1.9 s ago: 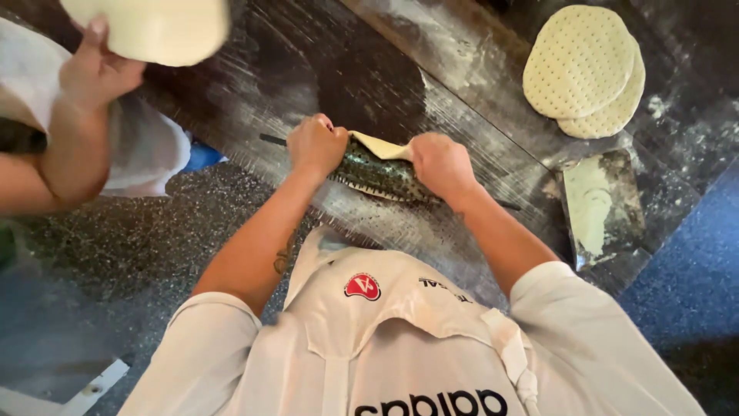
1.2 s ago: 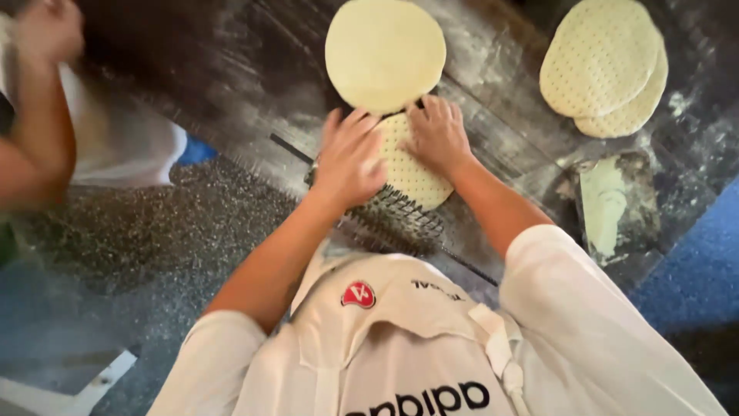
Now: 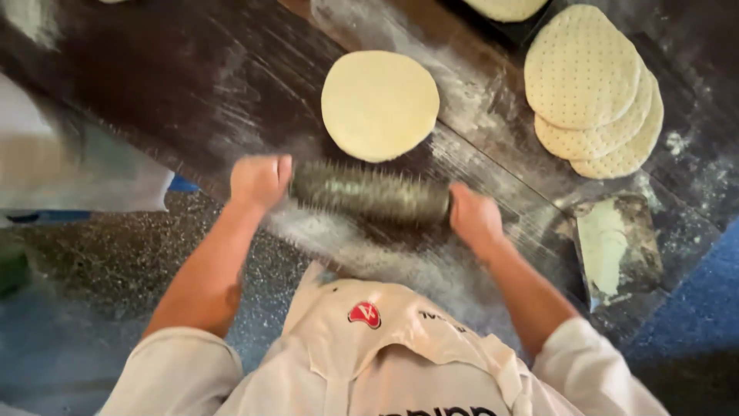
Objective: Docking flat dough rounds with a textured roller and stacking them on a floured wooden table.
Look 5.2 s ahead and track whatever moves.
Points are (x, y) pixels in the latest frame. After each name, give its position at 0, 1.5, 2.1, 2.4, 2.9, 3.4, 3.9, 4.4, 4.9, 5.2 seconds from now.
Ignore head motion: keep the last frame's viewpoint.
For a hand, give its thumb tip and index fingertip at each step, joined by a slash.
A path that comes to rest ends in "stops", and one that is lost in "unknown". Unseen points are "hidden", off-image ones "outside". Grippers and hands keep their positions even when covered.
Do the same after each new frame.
spiked dough docking roller: (369, 194) (379, 206) (377, 221) (360, 248) (351, 277) (352, 257) (371, 73) (392, 184) (408, 212) (410, 214)
flat dough round: (380, 105) (384, 164) (404, 159) (390, 173) (557, 110) (572, 93) stops
flat dough round: hidden hidden hidden hidden hidden (366, 124) (374, 85) (403, 161) (414, 199) (402, 189)
left hand: (290, 164)/(275, 180) (338, 147)/(328, 147) (335, 189)/(330, 173) (381, 224)/(368, 192) (361, 270)/(345, 246) (284, 211)/(269, 229) (289, 28)/(272, 42) (321, 124)/(309, 134) (364, 163)/(356, 164) (361, 172)/(355, 170)
right hand: (454, 207)/(453, 201) (416, 187)/(415, 175) (409, 125)/(425, 118) (388, 154)/(404, 122) (576, 94)/(601, 81) (442, 273)/(446, 275) (463, 89)/(470, 101) (477, 202)/(475, 194) (444, 227)/(440, 203) (435, 186)/(439, 179)

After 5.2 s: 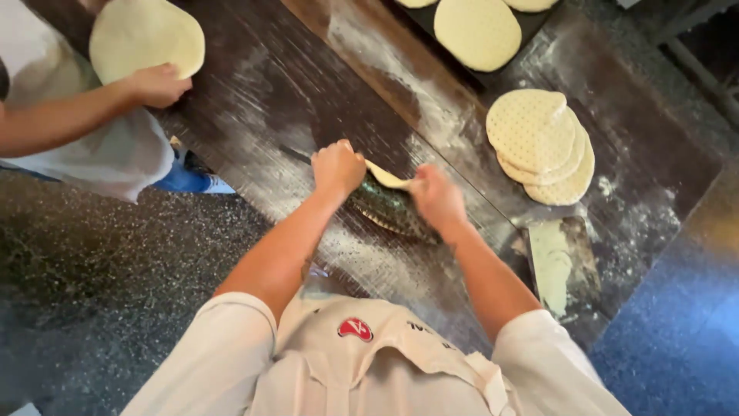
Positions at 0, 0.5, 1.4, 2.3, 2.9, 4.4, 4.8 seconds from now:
spiked dough docking roller: (390, 206) (395, 226) (369, 253) (382, 245) (370, 249) (371, 208) (385, 235)
metal flour scoop: (562, 263) (562, 263) (562, 263) (608, 297) (541, 298) hidden (559, 285)
flat dough round: (387, 177) (397, 201) (449, 186) (537, 161) stops
left hand: (353, 158)/(347, 160) (347, 182)/(350, 175) (368, 273)/(371, 242) (388, 240)/(390, 222) (374, 246)/(380, 225) (378, 211)/(371, 198) (341, 189)/(335, 191)
right hand: (415, 181)/(419, 179) (396, 217)/(408, 199) (483, 181)/(488, 172) (661, 313)/(669, 342) (561, 329)/(574, 330) unknown

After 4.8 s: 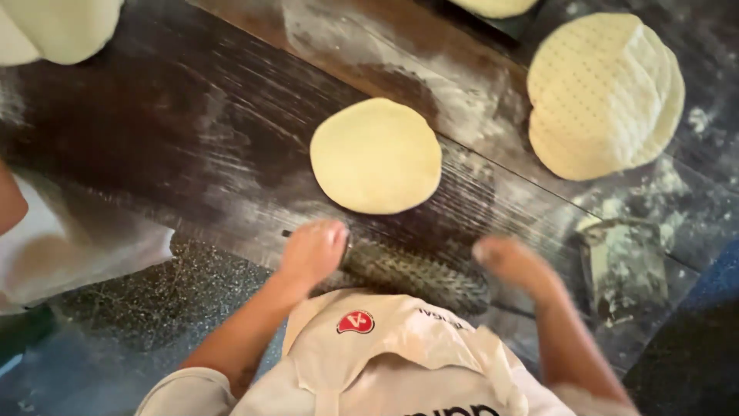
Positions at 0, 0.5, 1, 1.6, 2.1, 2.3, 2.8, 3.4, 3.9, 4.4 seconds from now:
spiked dough docking roller: (413, 275) (392, 278) (377, 118) (410, 248) (417, 261) (420, 261) (419, 287) (390, 308) (393, 303) (396, 268)
flat dough round: (375, 156) (375, 156) (377, 136) (423, 226) (410, 225) (408, 220) (419, 207) (426, 231) (622, 108) (622, 108)
left hand: (351, 237)/(345, 235) (310, 261)/(297, 270) (287, 83)/(279, 103) (339, 200)/(335, 211) (364, 215)/(362, 214) (366, 216)/(365, 217) (367, 260)/(362, 257) (392, 320)/(389, 292) (402, 306)/(393, 278) (323, 251)/(321, 239)
right hand: (478, 250)/(473, 242) (467, 259)/(470, 265) (465, 128)/(466, 127) (478, 248)/(474, 235) (447, 231)/(442, 232) (431, 229)/(434, 225) (443, 172)/(449, 169) (455, 220)/(452, 192) (438, 186)/(441, 166) (473, 271)/(473, 269)

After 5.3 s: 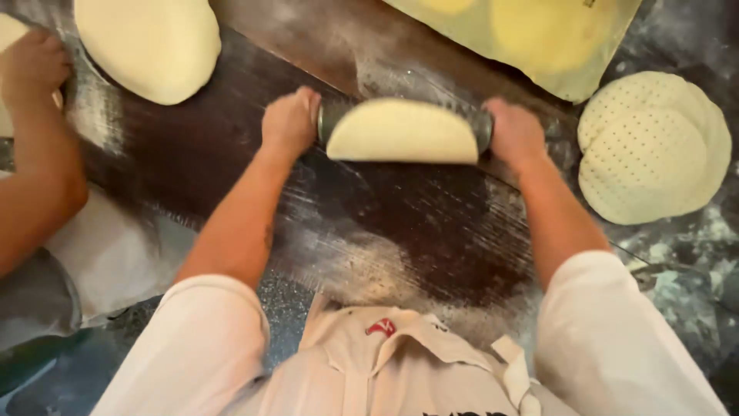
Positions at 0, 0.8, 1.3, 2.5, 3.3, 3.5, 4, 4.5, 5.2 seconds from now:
spiked dough docking roller: (404, 127) (531, 311) (532, 315) (501, 361) (500, 352) (500, 352) (500, 352) (501, 343) (499, 316)
flat dough round: (402, 132) outside outside outside outside outside outside hidden hidden
left hand: (318, 95)/(309, 104) (525, 258)/(514, 247) (540, 258)/(528, 254) (497, 390)/(510, 364) (540, 276)/(521, 256) (545, 267)/(535, 243) outside (461, 280)/(451, 275) (400, 166)/(383, 157)
right hand: (489, 121)/(489, 118) (590, 368)/(593, 354) (577, 339)/(577, 330) (588, 301)/(606, 294) (582, 314)/(581, 306) (574, 301)/(576, 286) outside (565, 391)/(558, 387) (530, 383)/(528, 373)

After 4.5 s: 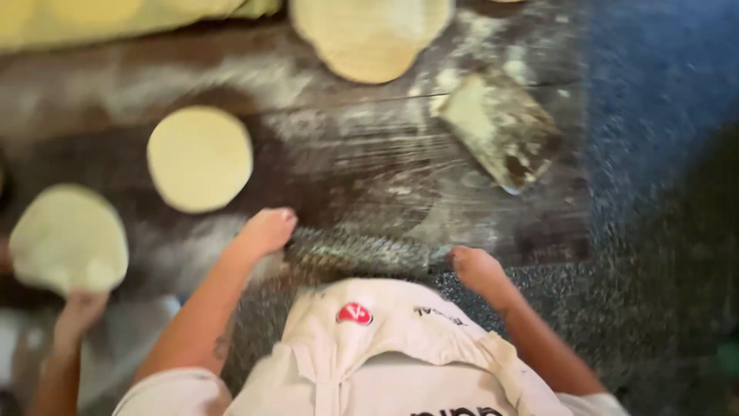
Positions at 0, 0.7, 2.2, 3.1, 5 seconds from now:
spiked dough docking roller: (360, 253) (377, 233) (327, 196) (336, 215) (331, 259)
flat dough round: (200, 158) (201, 160) (332, 210) (326, 185) (335, 16)
left hand: (291, 222)/(289, 224) (181, 166)/(176, 168) (250, 166)/(240, 182) (279, 170)/(280, 176) (272, 251)/(268, 235)
right hand: (452, 259)/(449, 259) (437, 273)/(433, 265) (410, 188)/(405, 179) (345, 199)/(349, 190) (409, 253)/(409, 246)

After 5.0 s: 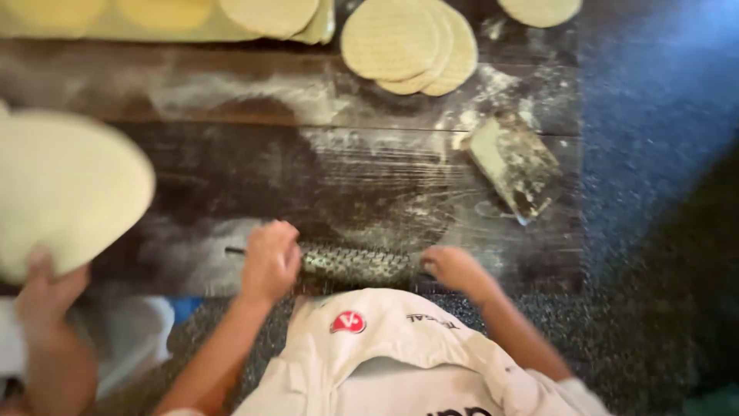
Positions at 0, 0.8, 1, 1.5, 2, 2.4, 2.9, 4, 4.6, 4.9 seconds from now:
spiked dough docking roller: (356, 262) (240, 186) (215, 101) (328, 179) (387, 217) (387, 215) (371, 235) stops
flat dough round: (58, 232) (58, 232) (228, 111) (330, 153) (377, 192) (382, 181) (381, 175) (385, 161) (392, 165) (474, 99)
left hand: (302, 249)/(300, 233) (178, 202)/(172, 219) (157, 128)/(158, 144) (260, 155)/(249, 167) (341, 163)/(337, 171) (336, 172)/(332, 179) (370, 202)/(368, 188) (351, 167)/(351, 164) (356, 176)/(353, 173) (426, 104)/(412, 90)
right hand: (428, 265)/(427, 259) (319, 163)/(321, 163) (302, 98)/(311, 101) (422, 194)/(411, 179) (392, 211)/(392, 195) (391, 183)/(397, 174) (380, 171)/(388, 142) (414, 149)/(414, 146) (410, 182)/(413, 169) (478, 117)/(485, 97)

